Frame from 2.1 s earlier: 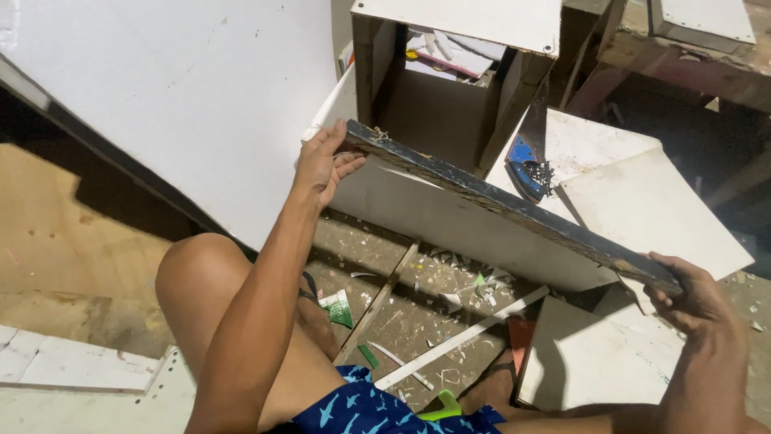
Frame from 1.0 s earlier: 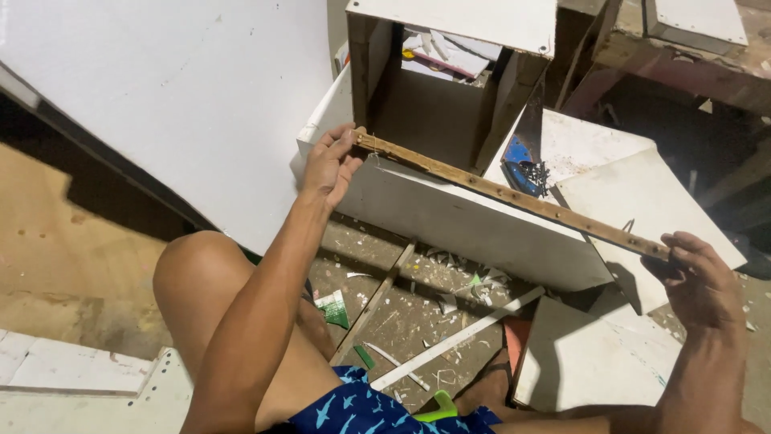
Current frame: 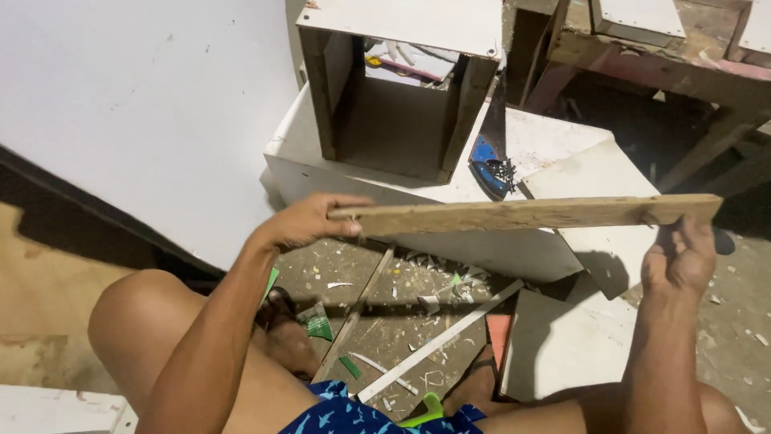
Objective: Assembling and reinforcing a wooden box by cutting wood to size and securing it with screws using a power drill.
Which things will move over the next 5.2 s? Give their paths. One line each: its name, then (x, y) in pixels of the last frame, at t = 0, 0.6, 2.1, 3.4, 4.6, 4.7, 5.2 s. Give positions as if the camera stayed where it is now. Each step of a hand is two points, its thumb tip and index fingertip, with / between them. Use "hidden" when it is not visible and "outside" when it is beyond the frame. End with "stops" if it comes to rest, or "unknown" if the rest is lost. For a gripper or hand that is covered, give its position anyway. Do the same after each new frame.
long wooden strip: (524, 215) (650, 156) (419, 167) (460, 190) (464, 190) (463, 191) (470, 192)
left hand: (360, 233)/(375, 203) (443, 317)/(445, 279) (339, 132)/(337, 149) (333, 161)/(331, 167) (346, 168)/(324, 176) (342, 172)/(324, 168) (416, 195)/(419, 188)
right hand: (687, 212)/(700, 201) (498, 230)/(594, 201) (494, 249)/(496, 218) (590, 226)/(598, 215) (587, 214)/(596, 211) stops

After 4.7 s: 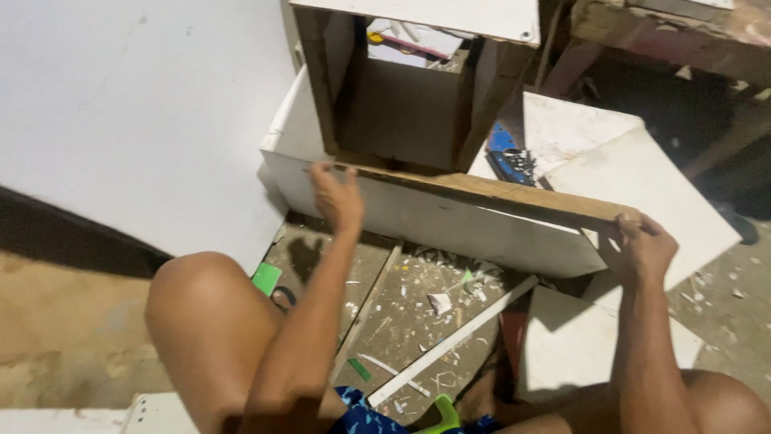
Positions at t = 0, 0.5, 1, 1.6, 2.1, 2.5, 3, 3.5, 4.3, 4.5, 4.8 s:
long wooden strip: (484, 190) (491, 191) (486, 191) (483, 188) (475, 190) (446, 210) (467, 221) (466, 214) (451, 204) (448, 199) (467, 204)
hand saw with blue handle: (504, 142) (504, 142) (504, 142) (504, 142) (526, 113) (666, 232) (536, 320) (474, 309) (458, 284) (461, 312) (472, 295)
left hand: (350, 169)/(330, 166) (432, 195)/(435, 187) (447, 172)/(432, 172) (454, 173)/(430, 180) (445, 176)/(424, 189) (418, 196)/(396, 211) (444, 210)/(425, 215) (442, 203)/(423, 216) (406, 209)/(407, 199) (407, 208)/(408, 195) (420, 214)/(416, 200)
right hand: (621, 215)/(628, 210) (619, 216)/(627, 214) (620, 216)/(627, 210) (532, 170)/(538, 161) (508, 141)/(525, 149) (583, 283)/(587, 289) (544, 425)/(574, 389) (477, 385)/(484, 349) (458, 349)/(469, 317) (467, 384)/(475, 352) (484, 378)/(492, 346)

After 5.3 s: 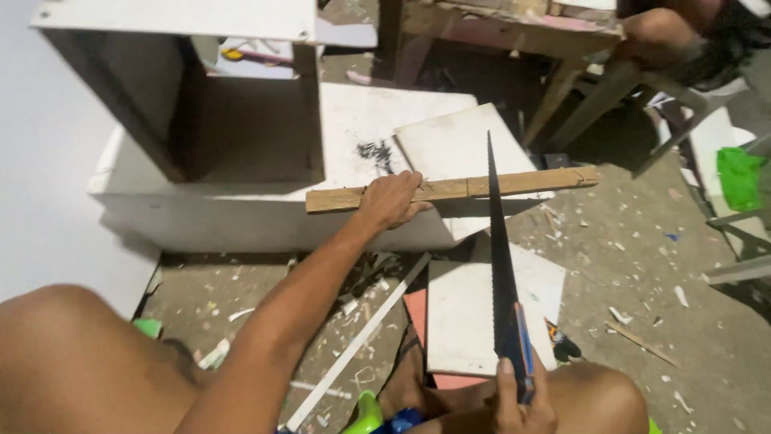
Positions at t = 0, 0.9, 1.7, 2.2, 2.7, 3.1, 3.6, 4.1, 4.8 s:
hand saw with blue handle: (506, 283) (446, 247) (442, 238) (440, 240) (438, 231) (440, 200) (439, 202) (442, 237) (443, 272)
left hand: (430, 207)/(412, 188) (431, 187)/(420, 188) stops
right hand: (500, 365)/(506, 354) (446, 306)/(451, 293) (428, 295)/(441, 278) (432, 302)/(444, 289) (435, 293)/(440, 278) (438, 253)/(440, 244) (434, 262)/(434, 256) (436, 300)/(437, 286) (443, 332)/(452, 318)

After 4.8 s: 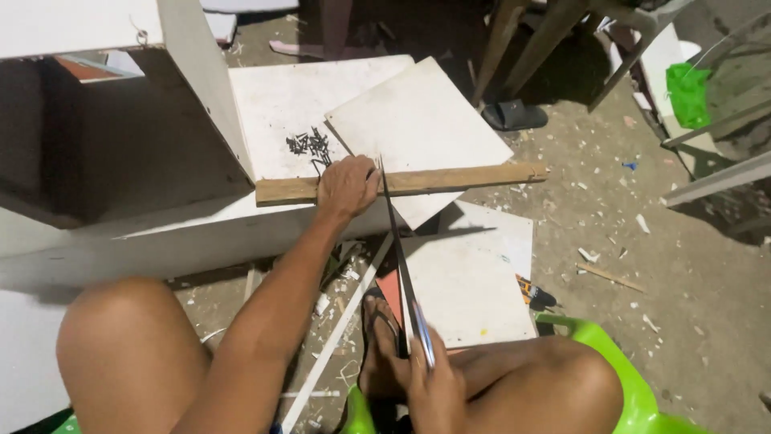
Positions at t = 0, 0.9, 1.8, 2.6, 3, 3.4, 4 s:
hand saw with blue handle: (405, 275) (413, 301) (404, 272) (392, 223) (386, 202) stops
left hand: (377, 173)/(367, 187) (376, 178)/(369, 183) (375, 173)/(369, 177) (377, 202)/(371, 180) stops
right hand: (415, 339)/(423, 319) (410, 333)/(418, 318) (411, 347)/(421, 329) (399, 295)/(405, 278) (397, 264)/(400, 253) (400, 266)/(406, 247) (398, 265)/(403, 253)

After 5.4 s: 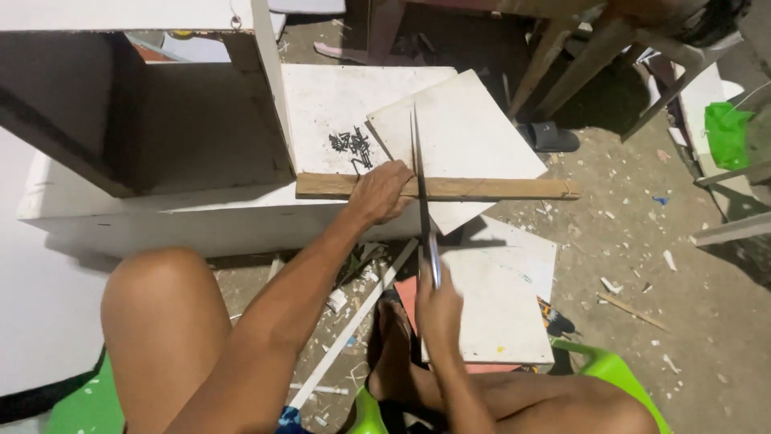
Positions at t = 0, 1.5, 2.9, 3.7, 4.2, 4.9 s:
hand saw with blue handle: (425, 211) (427, 193) (425, 210) (423, 196) (437, 273) (421, 268)
right hand: (429, 273)/(434, 259) (429, 267)/(435, 257) (425, 280)/(430, 268) (424, 268)/(429, 254) (434, 332)/(446, 319) (413, 340)/(427, 319)

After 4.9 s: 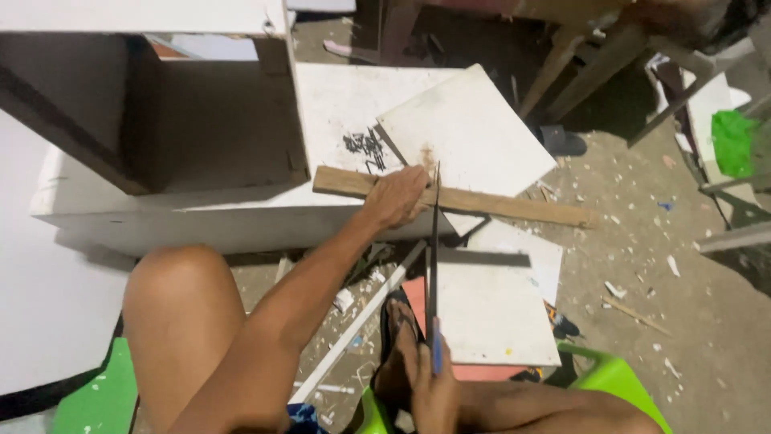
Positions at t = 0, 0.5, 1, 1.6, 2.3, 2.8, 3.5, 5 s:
long wooden strip: (454, 200) (455, 201) (456, 197) (446, 190) (447, 194) (448, 201) (472, 189) (407, 195)
hand saw with blue handle: (434, 280) (448, 314) (449, 299) (439, 288) (436, 200) (437, 222) (475, 283) (589, 291)
left hand: (431, 212)/(424, 193) (433, 211)/(420, 191) (434, 205)/(423, 186) (425, 201)/(419, 185) (430, 204)/(421, 184) (417, 197)/(421, 184) (456, 204)/(448, 181) (474, 219)/(474, 208)
right hand: (427, 354)/(440, 331) (445, 388)/(452, 363) (443, 360)/(454, 340) (438, 341)/(447, 326) (437, 262)/(444, 245) (440, 276)/(446, 263) (475, 339)/(480, 327) (555, 304)/(576, 304)

